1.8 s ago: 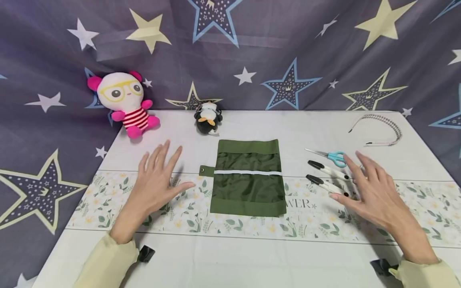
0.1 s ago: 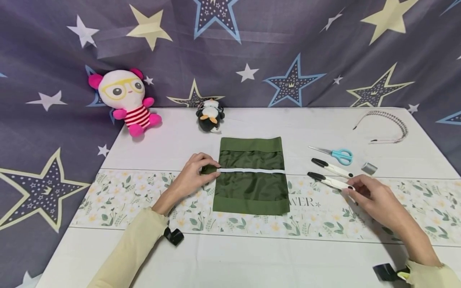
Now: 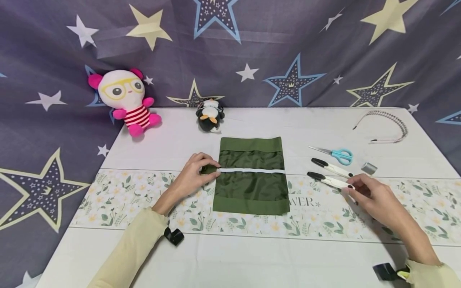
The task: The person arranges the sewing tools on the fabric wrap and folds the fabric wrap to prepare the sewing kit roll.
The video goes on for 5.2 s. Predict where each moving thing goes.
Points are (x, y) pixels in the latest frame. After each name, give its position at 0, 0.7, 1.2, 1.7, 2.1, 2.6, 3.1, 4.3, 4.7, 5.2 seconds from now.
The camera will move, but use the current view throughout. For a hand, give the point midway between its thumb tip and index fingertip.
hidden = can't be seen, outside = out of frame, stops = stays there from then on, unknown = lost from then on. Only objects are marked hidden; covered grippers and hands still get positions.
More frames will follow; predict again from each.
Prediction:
white thread snips with black cap: (329, 181) (324, 173) (321, 168) (317, 163) (312, 160) (300, 156) (289, 153) (269, 153) (265, 152) (260, 153)
right hand: (339, 186) (337, 174) (334, 164) (328, 156) (322, 152) (309, 147) (298, 143) (275, 139) (269, 137) (262, 136)

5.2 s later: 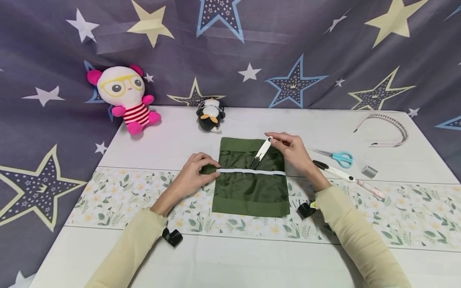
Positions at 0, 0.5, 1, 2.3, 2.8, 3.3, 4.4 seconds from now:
white thread snips with black cap: (261, 154) (257, 155) (254, 159) (250, 168) (250, 171) (249, 174) (248, 180)
right hand: (264, 137) (256, 139) (252, 142) (245, 148) (245, 152) (244, 154) (243, 161)

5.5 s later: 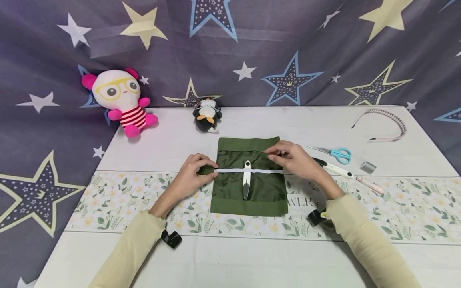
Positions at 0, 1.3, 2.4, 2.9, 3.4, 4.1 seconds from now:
white thread snips with black cap: (332, 168) (332, 168) (332, 168) (331, 167) (330, 164) (328, 157)
right hand: (262, 155) (333, 163) (342, 174) (342, 175) (344, 167) (341, 155)

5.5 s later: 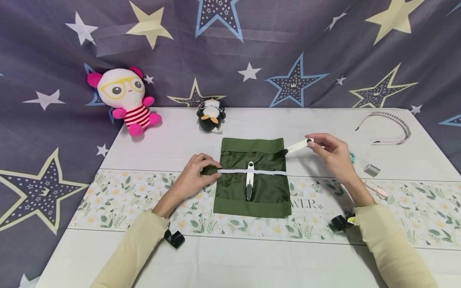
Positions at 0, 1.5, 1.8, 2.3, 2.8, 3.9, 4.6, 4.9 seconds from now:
white thread snips with black cap: (293, 148) (259, 147) (254, 148) (250, 150) (246, 154) (241, 162) (239, 166) (239, 168)
right hand: (303, 141) (264, 133) (257, 132) (251, 134) (246, 137) (238, 144) (235, 148) (235, 149)

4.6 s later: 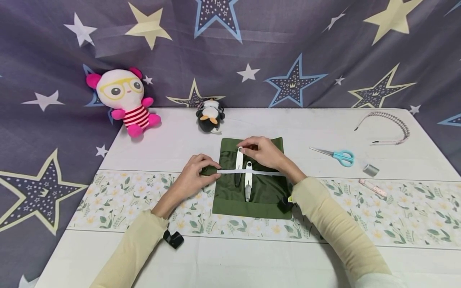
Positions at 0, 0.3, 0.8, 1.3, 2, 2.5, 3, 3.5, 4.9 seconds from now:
white thread snips with black cap: (238, 166) (238, 168) (238, 172) (238, 174) (238, 179) stops
right hand: (234, 149) (234, 150) (233, 153) (234, 157) (233, 161) (233, 163) (234, 160) (252, 151) (340, 147)

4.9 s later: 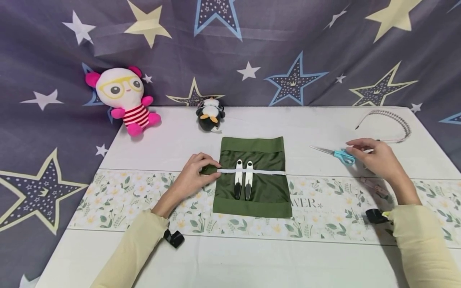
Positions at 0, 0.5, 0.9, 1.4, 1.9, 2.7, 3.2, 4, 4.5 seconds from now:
blue-handled scissors: (336, 154) (337, 154) (336, 153) (336, 152) (337, 148) (332, 141) (316, 141) (287, 150) (283, 153)
right hand: (341, 146) (344, 152) (343, 154) (346, 150) (350, 144) (343, 134) (328, 133) (296, 138) (289, 138)

